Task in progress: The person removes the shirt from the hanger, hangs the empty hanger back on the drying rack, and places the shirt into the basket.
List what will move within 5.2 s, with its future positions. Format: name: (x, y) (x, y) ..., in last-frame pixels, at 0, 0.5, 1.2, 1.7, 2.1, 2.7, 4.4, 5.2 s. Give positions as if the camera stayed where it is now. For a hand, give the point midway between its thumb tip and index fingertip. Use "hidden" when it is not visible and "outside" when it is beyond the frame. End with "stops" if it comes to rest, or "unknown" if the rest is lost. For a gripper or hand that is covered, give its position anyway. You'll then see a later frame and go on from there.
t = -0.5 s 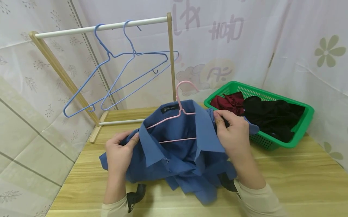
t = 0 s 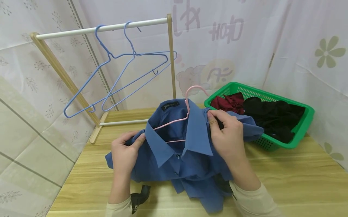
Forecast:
pink wire hanger: (186, 124) (185, 125) (185, 123) (186, 123) (190, 124) (202, 122) (210, 118) (208, 117)
left hand: (149, 134) (143, 134) (143, 133) (148, 134) (150, 133) (130, 132) unknown
right hand: (214, 113) (223, 116) (229, 122) (221, 118) (221, 116) (231, 117) (235, 113) (233, 112)

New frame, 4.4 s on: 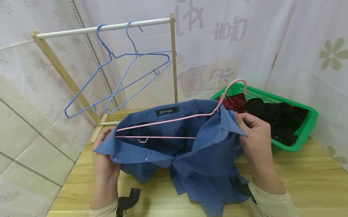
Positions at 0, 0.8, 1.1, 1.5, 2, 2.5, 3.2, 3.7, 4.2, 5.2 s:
blue collared shirt: (188, 152) (190, 153) (192, 153) (195, 157) (197, 160) (196, 164) (196, 165) (194, 165) (194, 165) (193, 163)
pink wire hanger: (212, 120) (210, 119) (212, 118) (199, 123) (180, 129) (176, 131) (169, 128) (156, 128) (142, 127) (109, 121)
right hand: (238, 115) (236, 114) (236, 114) (227, 118) (210, 119) (189, 119) (194, 127) (204, 130) (208, 131) (210, 127)

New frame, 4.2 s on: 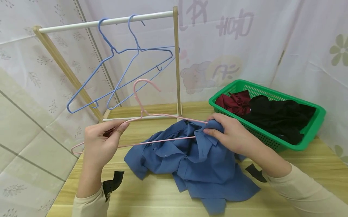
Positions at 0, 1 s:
pink wire hanger: (145, 124) (110, 117)
left hand: (134, 125) (96, 122)

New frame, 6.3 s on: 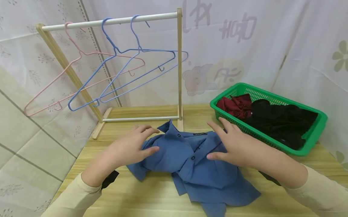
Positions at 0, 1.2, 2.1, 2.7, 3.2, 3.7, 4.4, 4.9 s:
blue collared shirt: (193, 164) (195, 165) (193, 167) (189, 163) (187, 160) (185, 167) (179, 166) (177, 166)

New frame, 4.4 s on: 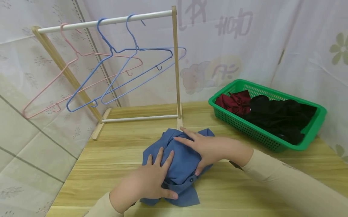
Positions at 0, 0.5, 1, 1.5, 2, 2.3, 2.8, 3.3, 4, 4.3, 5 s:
blue collared shirt: (178, 164) (176, 165) (178, 166) (178, 169) (180, 171) (182, 172) stops
left hand: (183, 173) (187, 183) (188, 179) (190, 186) (182, 175) (182, 175) (183, 174) (177, 169) (181, 171) (182, 171) (187, 172)
right hand: (190, 155) (190, 161) (192, 166) (191, 171) (191, 169) (192, 170) (191, 170) (191, 174) (193, 173) unknown

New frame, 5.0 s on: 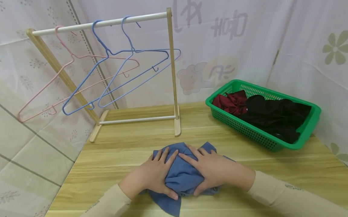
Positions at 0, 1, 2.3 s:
blue collared shirt: (181, 172) (183, 172) (217, 116)
left hand: (185, 172) (184, 176) (203, 118)
right hand: (192, 174) (193, 178) (224, 117)

